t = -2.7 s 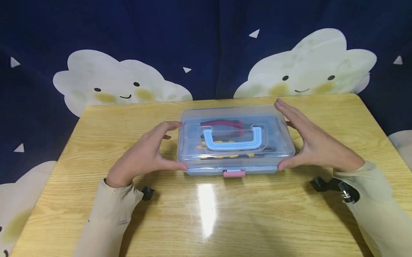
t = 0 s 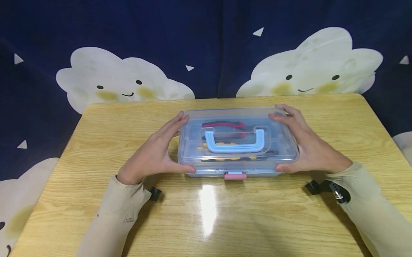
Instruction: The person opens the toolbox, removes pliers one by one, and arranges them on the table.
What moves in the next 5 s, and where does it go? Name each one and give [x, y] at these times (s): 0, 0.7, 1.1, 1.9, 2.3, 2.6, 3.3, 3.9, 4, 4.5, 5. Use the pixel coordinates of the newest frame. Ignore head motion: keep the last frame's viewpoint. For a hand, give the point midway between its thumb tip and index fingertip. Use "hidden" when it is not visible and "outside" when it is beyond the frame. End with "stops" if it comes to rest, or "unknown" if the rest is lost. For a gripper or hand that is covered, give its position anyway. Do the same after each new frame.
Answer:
blue toolbox with clear lid: [238, 142] [238, 142] [238, 141] [238, 138] [237, 137] [237, 138] [237, 137] [237, 137] [237, 137] [238, 134] [236, 128]
left hand: [194, 143] [194, 143] [193, 141] [191, 128] [191, 121] [187, 131] [183, 125] [183, 120] [183, 119] [186, 109] [185, 99]
right hand: [274, 142] [274, 142] [275, 140] [275, 123] [278, 112] [279, 109] [289, 117] [292, 120] [291, 120] [293, 106] [293, 96]

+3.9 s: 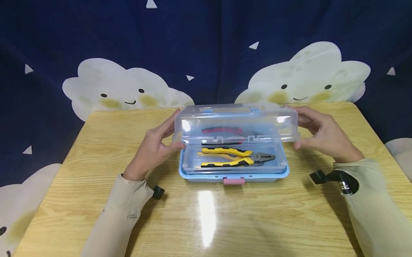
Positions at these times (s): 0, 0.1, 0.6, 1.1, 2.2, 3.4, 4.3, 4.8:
blue toolbox with clear lid: [236, 143] [235, 143] [236, 139] [234, 134] [233, 129] [234, 130] [234, 135] [234, 136]
left hand: [184, 126] [184, 125] [186, 116] [186, 107] [184, 98] [183, 101] [184, 111] [188, 114]
right hand: [287, 127] [286, 127] [288, 114] [287, 104] [288, 93] [283, 96] [277, 105] [276, 108]

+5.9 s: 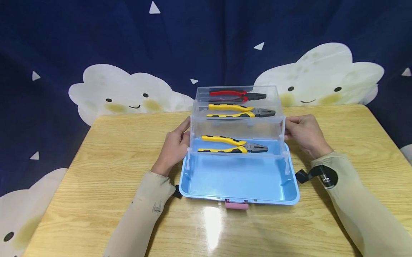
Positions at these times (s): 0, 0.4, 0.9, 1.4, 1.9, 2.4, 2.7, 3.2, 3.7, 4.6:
left hand: [191, 122] [192, 122] [192, 123] [194, 123] [195, 122] [191, 131] [189, 143] [190, 154] [190, 157] [190, 160]
right hand: [281, 119] [281, 120] [281, 121] [282, 122] [282, 121] [281, 121] [281, 121] [281, 121] [281, 120] [295, 109]

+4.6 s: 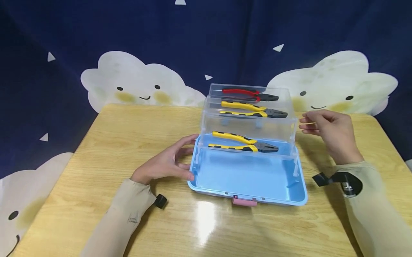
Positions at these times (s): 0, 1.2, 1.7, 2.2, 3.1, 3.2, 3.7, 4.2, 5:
right hand: [307, 113] [286, 122] [268, 123] [254, 126] [249, 139] [248, 141] [246, 140] [247, 138] [248, 143]

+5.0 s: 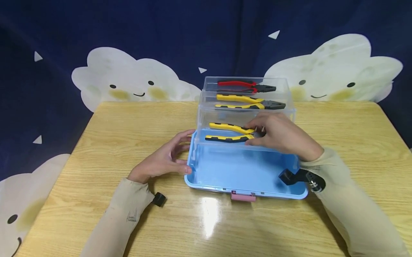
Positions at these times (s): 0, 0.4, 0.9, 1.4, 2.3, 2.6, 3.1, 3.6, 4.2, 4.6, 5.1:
yellow and black pliers: [242, 133] [242, 134] [241, 131] [240, 123] [246, 111] [253, 110] [270, 114] [291, 116] [312, 102] [323, 98] [332, 95]
right hand: [246, 136] [246, 135] [247, 133] [248, 126] [252, 117] [259, 115] [278, 119] [297, 121] [317, 111] [328, 106] [336, 103]

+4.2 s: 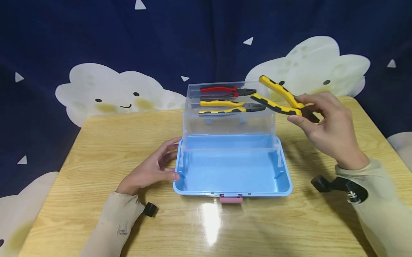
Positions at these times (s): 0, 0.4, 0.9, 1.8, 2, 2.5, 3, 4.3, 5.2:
yellow and black pliers: [287, 102] [297, 98] [306, 95] [312, 104] [313, 108] [311, 117] [306, 126] [302, 131] [303, 131]
right hand: [294, 110] [304, 105] [312, 101] [320, 107] [320, 108] [317, 117] [313, 126] [309, 131] [310, 125]

